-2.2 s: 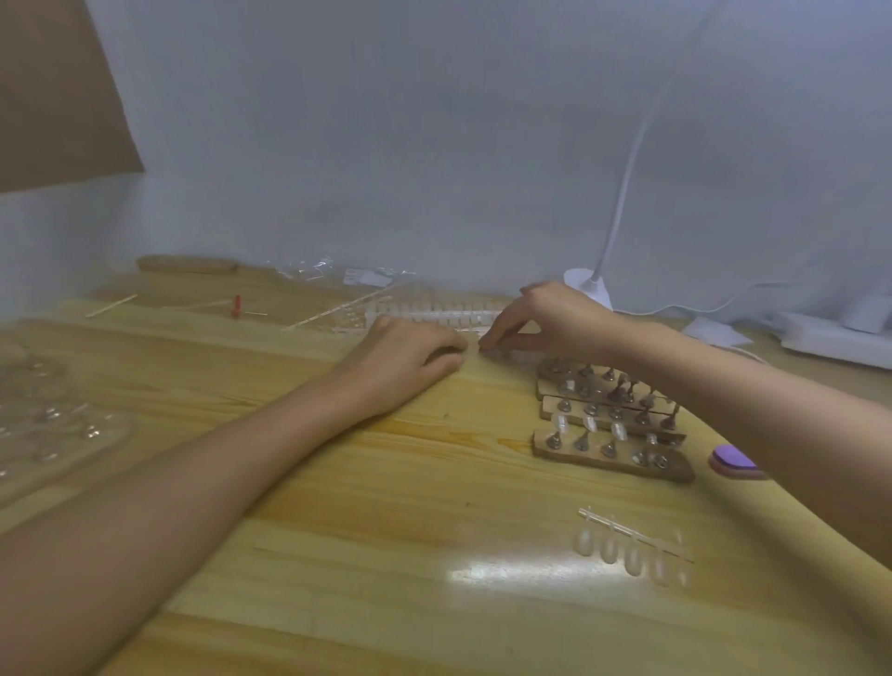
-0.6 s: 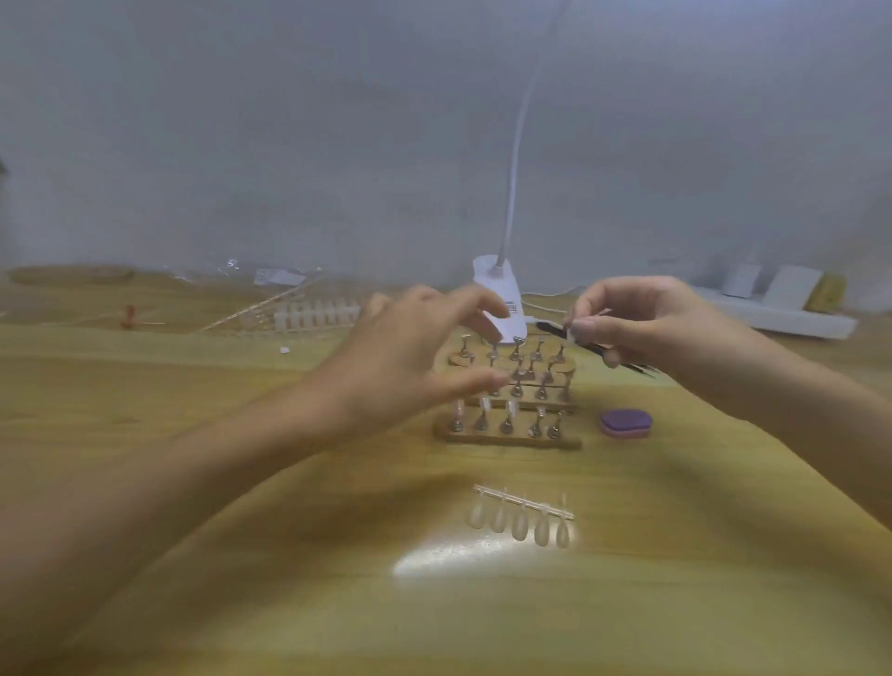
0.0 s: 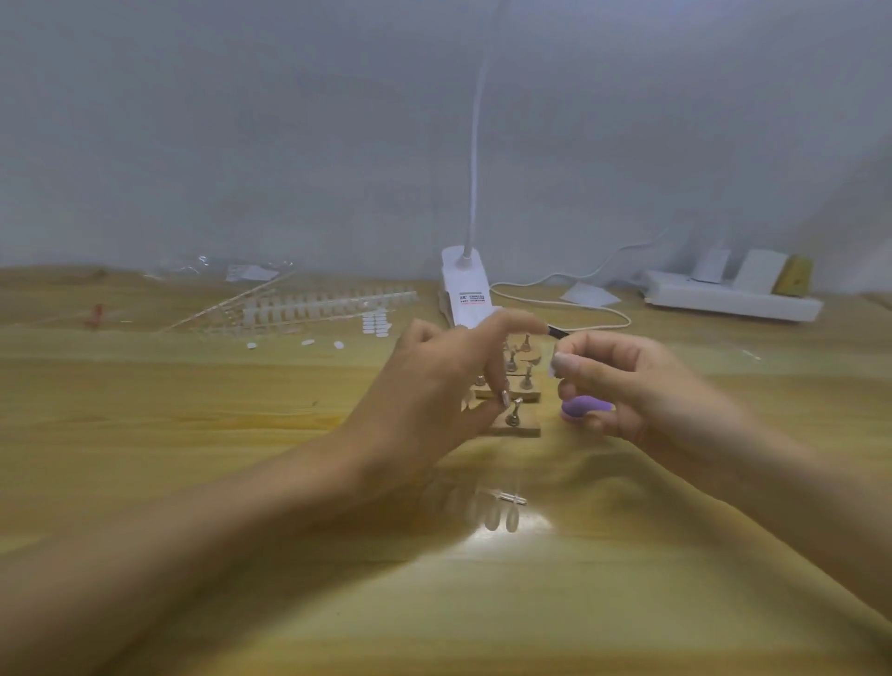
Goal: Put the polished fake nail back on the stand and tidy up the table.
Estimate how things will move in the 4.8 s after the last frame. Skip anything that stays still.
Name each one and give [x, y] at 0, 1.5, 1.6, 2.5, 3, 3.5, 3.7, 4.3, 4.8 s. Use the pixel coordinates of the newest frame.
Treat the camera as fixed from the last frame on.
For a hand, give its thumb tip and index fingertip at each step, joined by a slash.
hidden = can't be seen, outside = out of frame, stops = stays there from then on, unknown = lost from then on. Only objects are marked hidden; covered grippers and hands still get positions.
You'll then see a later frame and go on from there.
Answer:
metal nail holder peg: [503, 400] [507, 383] [507, 382] [526, 377] [516, 388] [529, 368] [525, 354] [524, 375] [524, 376]
small white adhesive tab: [555, 365] [509, 381] [509, 381] [529, 375] [520, 386] [532, 366] [538, 352] [536, 370] [536, 372]
left hand: [505, 399]/[545, 326] [506, 381]/[517, 301] [503, 383]/[519, 304] [526, 385]/[540, 238] [508, 390]/[564, 237] [515, 371]/[555, 255] [529, 357]/[525, 351] [523, 371]/[501, 382] [522, 376]/[501, 387]
right hand: [555, 361]/[550, 373] [515, 372]/[508, 384] [514, 374]/[513, 386] [532, 375]/[538, 371] [517, 390]/[531, 390] [527, 368]/[547, 377] [545, 355]/[548, 367] [545, 374]/[535, 381] [544, 377]/[535, 386]

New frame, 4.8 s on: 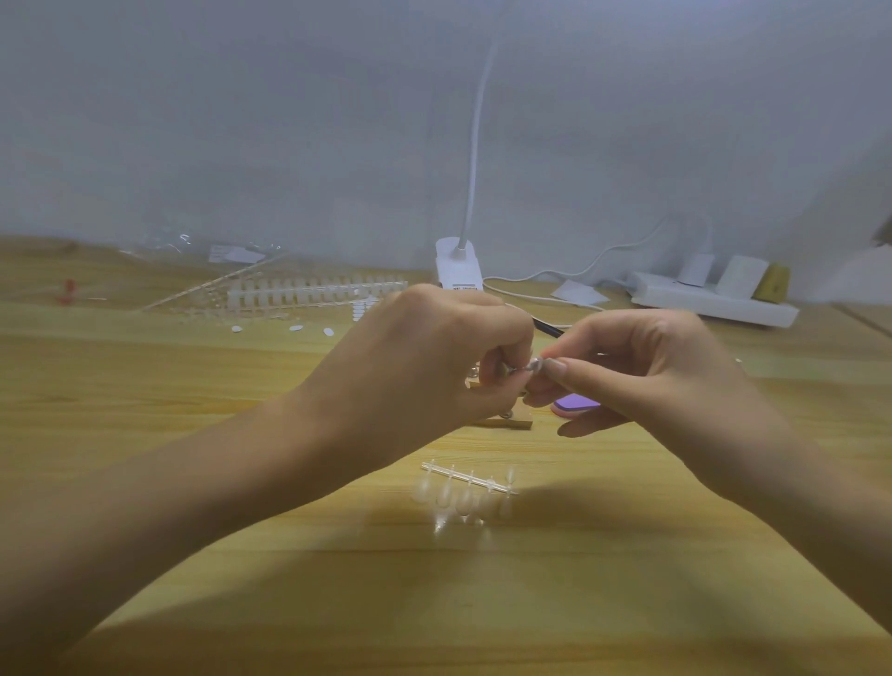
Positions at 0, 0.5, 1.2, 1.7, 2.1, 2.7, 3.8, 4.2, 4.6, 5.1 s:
purple and pink nail buffer: [576, 404] [576, 404] [576, 404] [576, 404] [576, 404] [576, 404] [576, 404] [576, 404] [576, 404] [627, 368]
metal nail holder peg: [521, 368] [523, 369] [532, 362] [536, 365] [546, 388] [531, 349] [477, 312] [484, 332] [480, 322] [485, 341]
small white adhesive tab: [537, 364] [534, 366] [542, 361] [544, 361] [550, 381] [532, 345] [476, 307] [478, 311] [480, 316] [483, 337]
left hand: [522, 367]/[501, 377] [520, 363]/[504, 375] [527, 361]/[521, 364] [528, 379]/[529, 384] [538, 391]/[535, 397] [529, 364]/[549, 371] [488, 333]/[494, 326] [503, 346]/[510, 343] [494, 342]/[496, 336] [502, 363]/[499, 353]
right hand: [543, 368]/[535, 377] [542, 371]/[537, 378] [553, 362]/[552, 380] [556, 362]/[548, 373] [570, 346]/[575, 370] [454, 265]/[465, 281] [499, 320]/[485, 303] [491, 338]/[482, 322] [560, 382]/[547, 359] [610, 381]/[613, 366]

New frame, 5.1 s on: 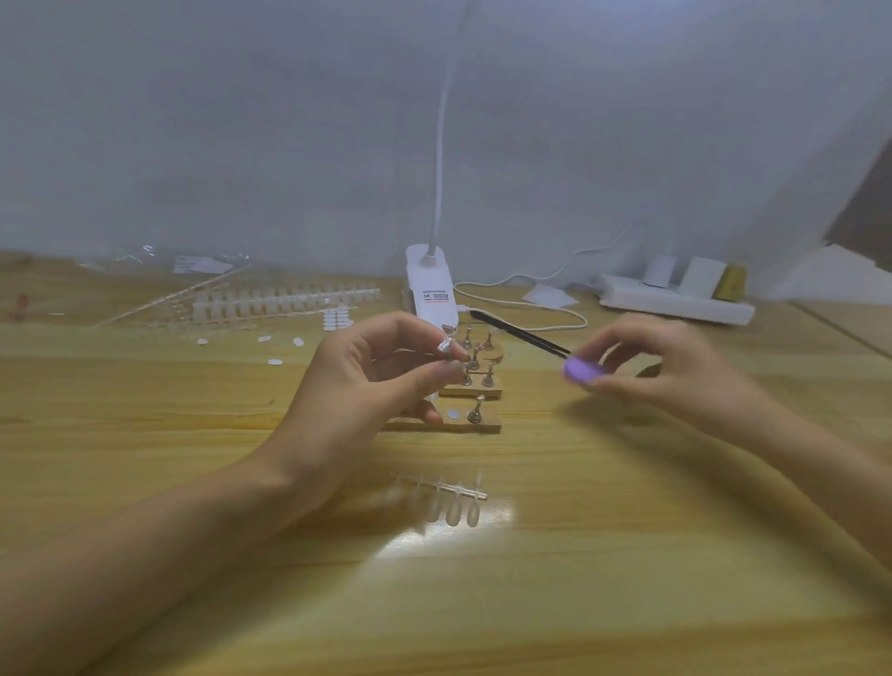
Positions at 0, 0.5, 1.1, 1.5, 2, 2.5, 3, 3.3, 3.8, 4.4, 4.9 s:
purple and pink nail buffer: [584, 371] [566, 422] [543, 430] stops
metal nail holder peg: [446, 348] [454, 366] [467, 395] [469, 398] [467, 391] [469, 395] [470, 392] [458, 388] [443, 382] [448, 412] [448, 412]
short strip of clear fake nails: [440, 499] [440, 499] [440, 499] [440, 499] [440, 499] [440, 499] [440, 499] [440, 499] [440, 499] [444, 479] [430, 481]
clear fake nail: hidden hidden [566, 386] [472, 388] [472, 382] [474, 386] [475, 388] [469, 374] [441, 375] [451, 396] [451, 396]
clear fake nail: [472, 514] [472, 514] [472, 514] [472, 514] [472, 514] [472, 514] [472, 514] [472, 514] [472, 514] [481, 481] [468, 450]
small white adhesive tab: [445, 344] [454, 362] hidden hidden hidden hidden hidden hidden hidden hidden hidden
left hand: [463, 370]/[460, 360] [468, 389]/[461, 382] [478, 401]/[466, 396] [471, 405]/[461, 404] [471, 403]/[458, 401] [471, 405]/[463, 403] [476, 405]/[468, 403] [477, 401]/[464, 400] [455, 382]/[448, 378] [455, 390]/[459, 356] [463, 472]/[449, 452]
right hand: [574, 382]/[577, 368] [585, 432]/[563, 405] [569, 397]/[571, 383] [473, 411]/[488, 393] [479, 400]/[482, 377] [473, 411]/[481, 386] [472, 402]/[474, 384] [473, 392]/[459, 377] [475, 467]/[486, 435] [473, 487]/[483, 464] [471, 446]/[491, 453]

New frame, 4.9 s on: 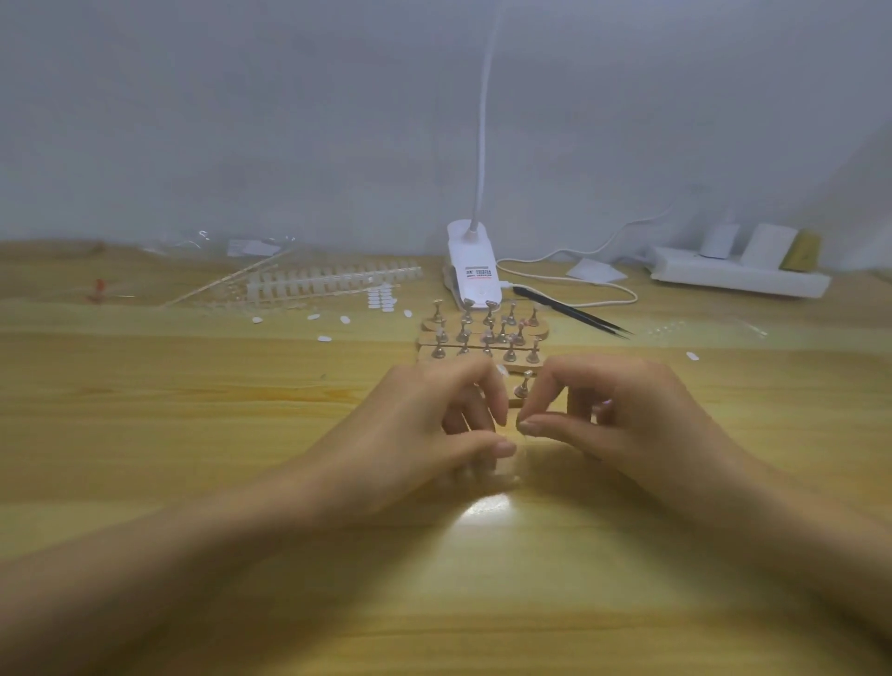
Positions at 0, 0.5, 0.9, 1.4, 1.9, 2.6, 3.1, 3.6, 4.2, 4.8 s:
purple and pink nail buffer: [604, 401] [604, 401] [602, 398] [601, 396] [507, 418] [506, 433] [484, 506] [484, 506] [499, 362] [543, 356]
clear fake nail: [519, 424] [526, 395] [512, 403] [480, 354] [501, 394] [506, 392] [507, 388] [469, 342] [449, 320] [508, 386]
left hand: [513, 446]/[499, 425] [503, 443]/[495, 437] [513, 408]/[508, 395] [489, 353]/[468, 364] [511, 389]/[490, 397] [514, 394]/[495, 396] [511, 390]/[496, 394] [474, 342]/[460, 360] [456, 323]/[439, 339] [513, 383]/[499, 389]
right hand: [521, 420]/[542, 428] [534, 392]/[544, 405] [521, 403]/[500, 418] [585, 408]/[589, 395] [496, 437]/[493, 404] [508, 416]/[525, 400] [522, 400]/[523, 393] [406, 616]/[360, 530] [485, 369]/[470, 349] [546, 350]/[542, 356]

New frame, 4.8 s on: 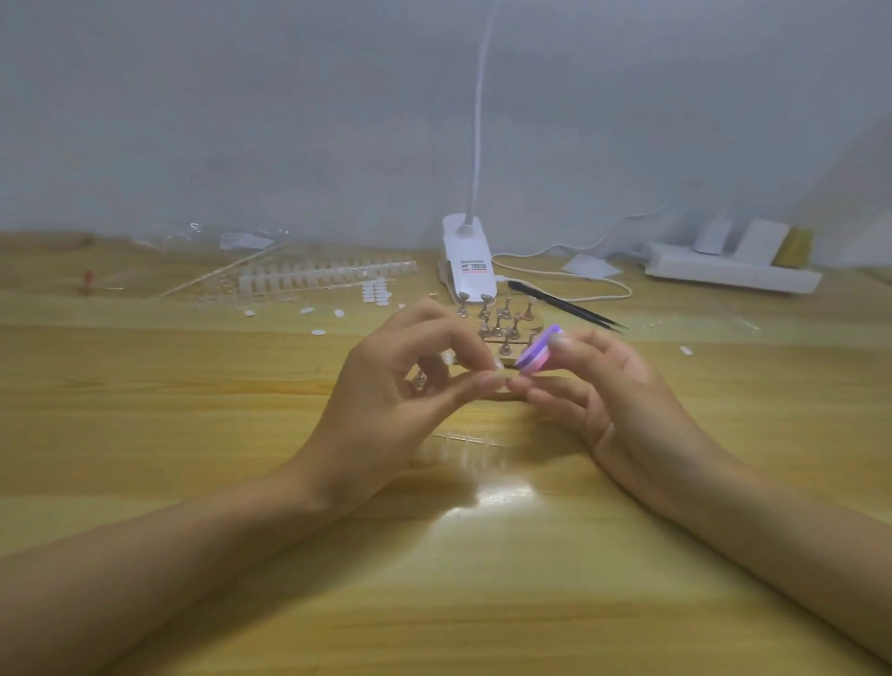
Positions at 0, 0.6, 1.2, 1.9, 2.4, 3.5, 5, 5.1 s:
purple and pink nail buffer: [538, 348] [500, 400] [516, 361] [508, 369] [560, 344] [605, 386] stops
clear fake nail: [503, 376] [496, 370] [492, 365] [491, 365] [491, 363] [564, 278] [514, 365] [515, 367]
left hand: [508, 374]/[494, 381] [499, 370]/[488, 377] [500, 367]/[486, 371] [501, 368]/[485, 376] [500, 368]/[492, 375] [573, 271]/[565, 307] [532, 358]/[539, 255] [529, 357]/[537, 257]
right hand: [541, 341]/[537, 348] [507, 380]/[521, 379] [527, 358]/[536, 354] [527, 364]/[534, 358] [562, 339]/[565, 322] [559, 299]/[568, 287] [517, 371]/[520, 367] [515, 373]/[519, 370]

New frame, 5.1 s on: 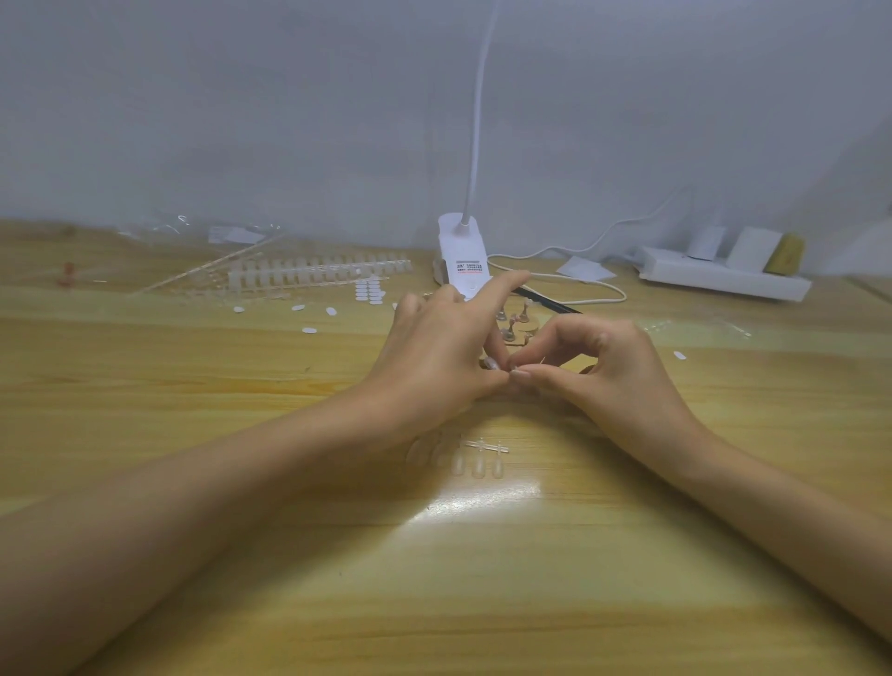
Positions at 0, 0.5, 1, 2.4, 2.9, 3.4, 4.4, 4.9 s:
metal nail holder peg: hidden hidden hidden [515, 373] [516, 371] [534, 361] [333, 313] [334, 314]
clear fake nail: [511, 369] [511, 353] [510, 355] [518, 368] [545, 364] hidden hidden hidden
left hand: [525, 360]/[535, 258] [538, 367]/[535, 263] [536, 368]/[539, 266] [532, 367]/[538, 271] [531, 371]/[546, 271] [540, 346]/[622, 246] [330, 320]/[330, 249] [329, 319]/[329, 249]
right hand: [511, 375]/[516, 373] [506, 352]/[531, 350] [502, 353]/[537, 357] [520, 379]/[520, 369] [546, 374]/[546, 361] [590, 352]/[575, 351] [380, 296]/[371, 297] [382, 290]/[378, 295]

